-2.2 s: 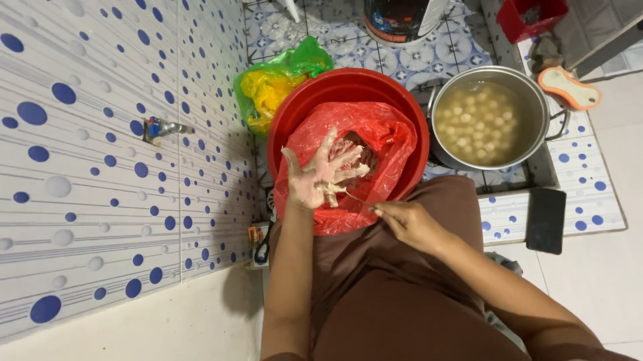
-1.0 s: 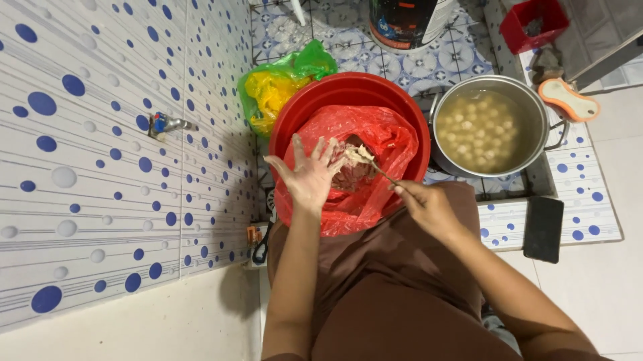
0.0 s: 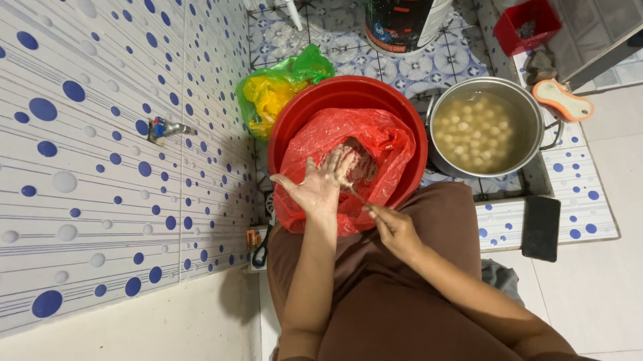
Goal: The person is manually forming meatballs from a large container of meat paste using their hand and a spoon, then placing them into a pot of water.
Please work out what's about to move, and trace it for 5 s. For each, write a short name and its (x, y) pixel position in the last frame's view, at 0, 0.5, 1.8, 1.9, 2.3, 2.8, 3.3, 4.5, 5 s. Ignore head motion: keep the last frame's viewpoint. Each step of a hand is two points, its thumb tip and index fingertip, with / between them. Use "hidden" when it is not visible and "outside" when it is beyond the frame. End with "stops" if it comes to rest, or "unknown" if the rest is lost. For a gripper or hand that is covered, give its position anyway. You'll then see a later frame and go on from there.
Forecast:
gold metal spoon: (359, 198) (369, 177) (355, 210) (355, 208) (369, 198) (379, 175) (370, 198) (377, 173) (374, 173)
left hand: (270, 178)/(308, 158) (273, 185)/(310, 160) (276, 185)/(312, 153) (276, 182)/(312, 150) (275, 182)/(295, 146) (292, 181)/(300, 147) (297, 162)/(319, 137) (345, 183)/(346, 163) (349, 192)/(362, 179)
right hand: (372, 215)/(367, 208) (381, 197)/(375, 189) (370, 229)/(362, 221) (370, 230)/(364, 223) (383, 218)/(375, 218) (396, 199)/(387, 196) (392, 218)/(383, 216) (390, 186)/(383, 187) (390, 186)/(383, 187)

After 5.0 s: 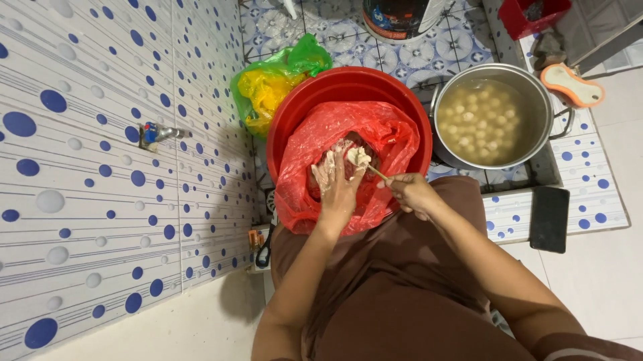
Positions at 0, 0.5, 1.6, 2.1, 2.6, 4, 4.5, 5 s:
gold metal spoon: (374, 170) (372, 176) (362, 145) (362, 157) (348, 165) (372, 141) (375, 144) (382, 153)
left hand: (348, 189)/(362, 175) (338, 181)/(342, 156) (320, 179)/(325, 152) (317, 178)/(327, 157) (333, 182)/(346, 182) (354, 194)/(357, 197) (357, 194)/(359, 197) (340, 189)/(359, 178)
right hand: (391, 183)/(384, 184) (391, 186)/(386, 188) (379, 166)/(376, 163) (375, 166)/(373, 167) (373, 174)/(367, 172) (397, 157)/(389, 153) (400, 158)/(394, 153) (402, 173)/(397, 173)

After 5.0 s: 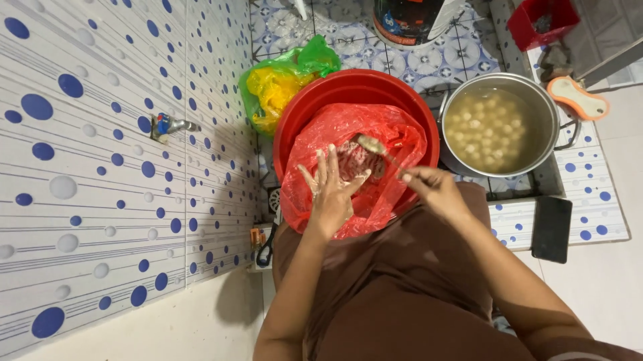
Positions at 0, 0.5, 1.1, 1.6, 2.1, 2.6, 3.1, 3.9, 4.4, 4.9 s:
gold metal spoon: (387, 157) (389, 188) (403, 176) (407, 176) (401, 185) (384, 198) (391, 175) (379, 168) (353, 171) (359, 182)
left hand: (344, 192)/(363, 182) (350, 198)/(372, 193) (344, 189)/(372, 174) (352, 191)/(376, 166) (356, 191)/(375, 169) (351, 189)/(372, 157) (353, 181)/(370, 164) (275, 165)/(288, 146) (275, 183)/(271, 164) (276, 183)/(274, 164)
right hand: (407, 178)/(402, 178) (422, 197)/(409, 190) (429, 196)/(422, 186) (422, 204)/(416, 192) (414, 210)/(408, 198) (410, 217)/(402, 205) (412, 202)/(404, 193) (398, 191)/(389, 190) (361, 179)/(361, 178) (348, 224)/(337, 215)

